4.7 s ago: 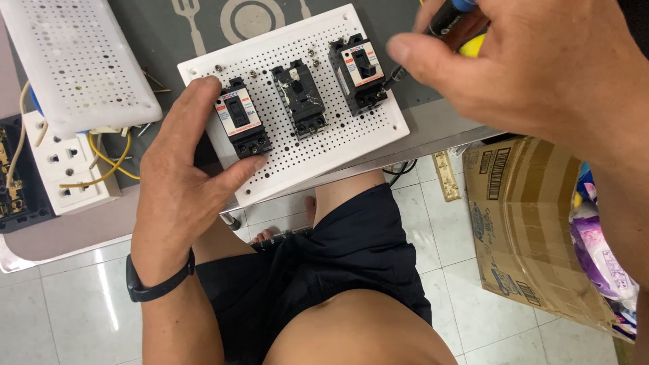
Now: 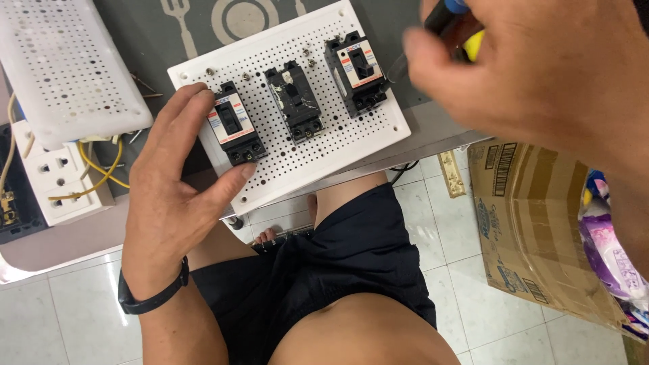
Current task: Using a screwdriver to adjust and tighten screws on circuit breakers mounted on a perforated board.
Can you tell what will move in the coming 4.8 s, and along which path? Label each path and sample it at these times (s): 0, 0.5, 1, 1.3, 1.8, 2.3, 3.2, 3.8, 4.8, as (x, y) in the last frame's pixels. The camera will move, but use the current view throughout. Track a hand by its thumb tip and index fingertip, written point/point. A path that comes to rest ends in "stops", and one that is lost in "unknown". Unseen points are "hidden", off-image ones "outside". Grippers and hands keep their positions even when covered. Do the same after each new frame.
blue and black screwdriver: hidden (441, 13) (435, 30) (435, 30) (447, 28) (394, 59) (383, 66) (379, 65) (359, 84)
small metal terminal screw: hidden hidden hidden hidden (378, 90) (343, 114) (336, 119) stops

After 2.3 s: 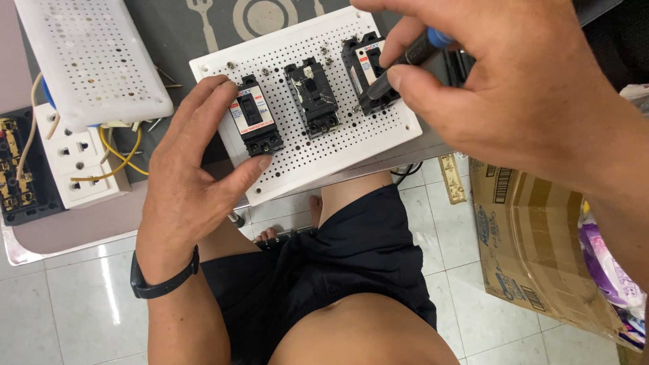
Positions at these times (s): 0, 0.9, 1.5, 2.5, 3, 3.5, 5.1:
blue and black screwdriver: (414, 55) (402, 62) (397, 61) (377, 78) (383, 74) (388, 69) hidden
right hand: (410, 60)/(366, 9) (396, 62)/(355, 11) (364, 68)/(360, 24) (363, 75)/(345, 48) unknown

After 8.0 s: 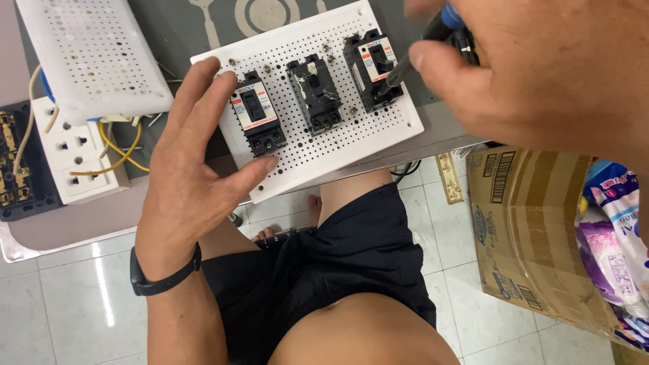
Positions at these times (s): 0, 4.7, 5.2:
blue and black screwdriver: (430, 36) (463, 13) hidden
left hand: (272, 158)/(230, 76) (232, 123)/(212, 66) (234, 111)/(217, 60)
right hand: (463, 41)/(484, 74) (407, 46)/outside unknown

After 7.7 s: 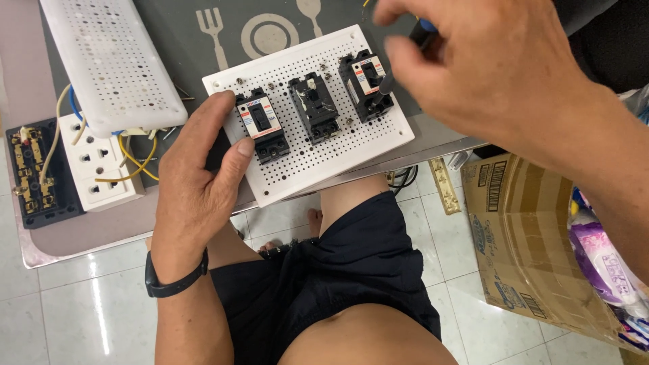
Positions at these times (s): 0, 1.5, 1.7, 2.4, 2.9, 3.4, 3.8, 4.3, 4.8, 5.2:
blue and black screwdriver: (416, 41) (394, 74) (392, 74) (387, 74) (391, 77) (387, 81) (378, 90) (390, 86) (381, 74) (394, 76)
right hand: (416, 44)/(383, 22) (378, 69)/(354, 49) (374, 75)/(352, 53) (369, 71)/(347, 55) (375, 74)/(352, 61) (367, 79)/(357, 61) (368, 95)/(348, 63) (356, 75)/(405, 71) (354, 78)/(367, 51) (382, 85)/(409, 62)

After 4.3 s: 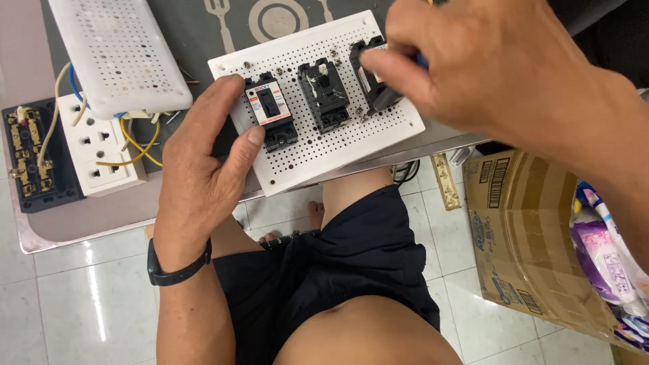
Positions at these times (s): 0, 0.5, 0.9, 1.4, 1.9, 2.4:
blue and black screwdriver: (406, 73) (399, 59) (410, 63) (424, 71) (427, 68) (479, 65)
left hand: (257, 130)/(238, 82) (255, 131)/(237, 81) (255, 131)/(238, 82) (275, 156)/(246, 72) (270, 153)/(247, 73) (267, 154)/(247, 70)
right hand: (371, 60)/(423, 57) (369, 63)/(384, 34) (398, 71)/(427, 48) (408, 87)/(453, 56) (412, 85)/(426, 50) (443, 65)/(477, 38)

